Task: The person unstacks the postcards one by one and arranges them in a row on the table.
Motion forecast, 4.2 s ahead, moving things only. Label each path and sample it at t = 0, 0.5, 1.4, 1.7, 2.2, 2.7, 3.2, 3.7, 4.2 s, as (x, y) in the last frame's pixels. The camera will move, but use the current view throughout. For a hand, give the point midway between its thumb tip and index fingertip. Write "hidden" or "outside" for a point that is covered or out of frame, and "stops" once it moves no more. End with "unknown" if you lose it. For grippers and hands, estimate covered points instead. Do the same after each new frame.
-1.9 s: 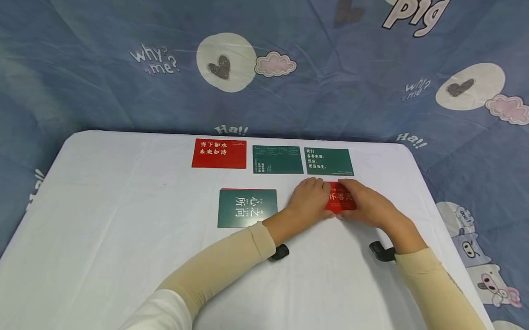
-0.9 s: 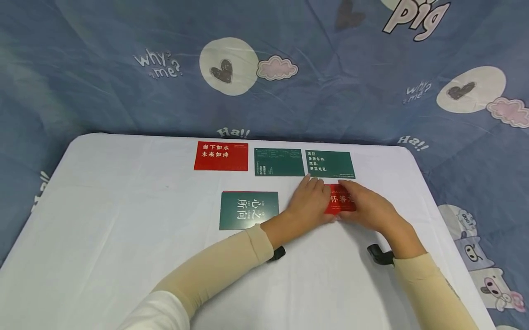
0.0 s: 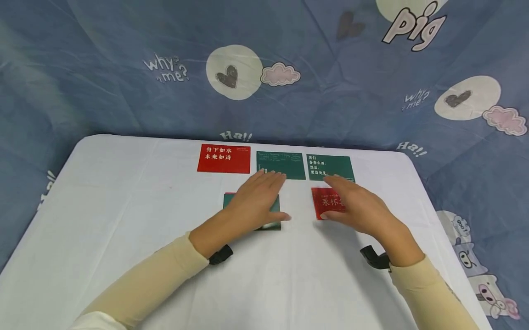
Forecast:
green postcard with four large white characters: (253, 211) (253, 211) (250, 213) (250, 213) (251, 212) (250, 212) (248, 205) (224, 196) (194, 197)
left hand: (279, 196) (229, 210) (225, 213) (224, 213) (224, 213) (225, 214) (222, 205) (196, 197) (166, 199)
right hand: (316, 198) (295, 205) (263, 216) (263, 216) (263, 214) (263, 215) (263, 207) (241, 199) (211, 200)

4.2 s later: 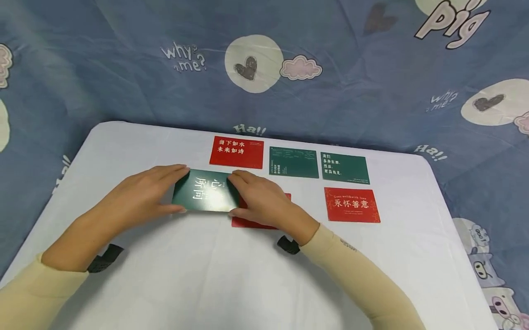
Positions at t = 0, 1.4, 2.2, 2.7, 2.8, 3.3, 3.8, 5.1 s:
green postcard with four large white characters: (207, 191) (207, 195) (222, 194) stops
glossy red postcard with text along one end: (261, 211) (261, 211) (261, 211) (261, 211) (261, 211) (261, 211) (278, 207) (278, 204)
left hand: (179, 191) (181, 195) (197, 194) (200, 194) (200, 194) (215, 192) (253, 208) (261, 209)
right hand: (223, 195) (221, 200) (235, 198) (238, 198) (239, 198) (254, 199) (278, 208) (281, 209)

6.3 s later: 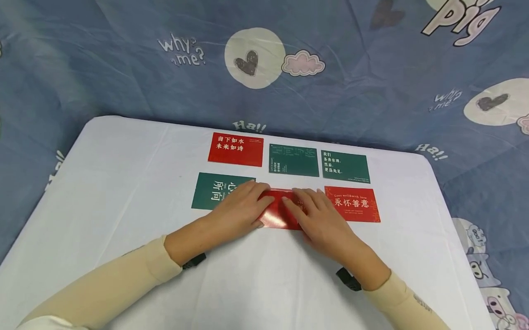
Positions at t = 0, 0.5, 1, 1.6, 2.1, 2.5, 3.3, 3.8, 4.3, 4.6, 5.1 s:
glossy red postcard with text along one end: (279, 209) (280, 209) (283, 211) (275, 221) (249, 230) (228, 240) (206, 245) stops
left hand: (260, 211) (260, 212) (263, 215) (253, 219) (227, 229) (207, 237) (183, 244) (183, 246) (183, 249) (183, 249) (188, 248)
right hand: (284, 217) (286, 218) (292, 219) (281, 225) (260, 235) (239, 245) (217, 252) (217, 252) (216, 254) (217, 255) (223, 248)

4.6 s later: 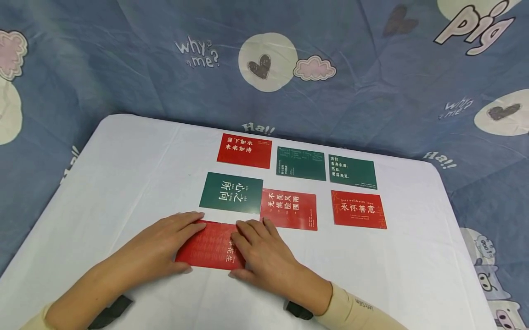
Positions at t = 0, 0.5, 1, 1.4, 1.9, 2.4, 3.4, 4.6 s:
red postcard with columns of white characters: (288, 209) (288, 209) (288, 209) (288, 209) (293, 206) (293, 206) (295, 205) (302, 199)
left hand: (191, 246) (195, 245) (209, 216) (244, 199) (266, 206) (268, 207) (272, 207) (274, 203)
right hand: (223, 253) (230, 247) (262, 223) (296, 204) (294, 213) (293, 210) (295, 210) (301, 206)

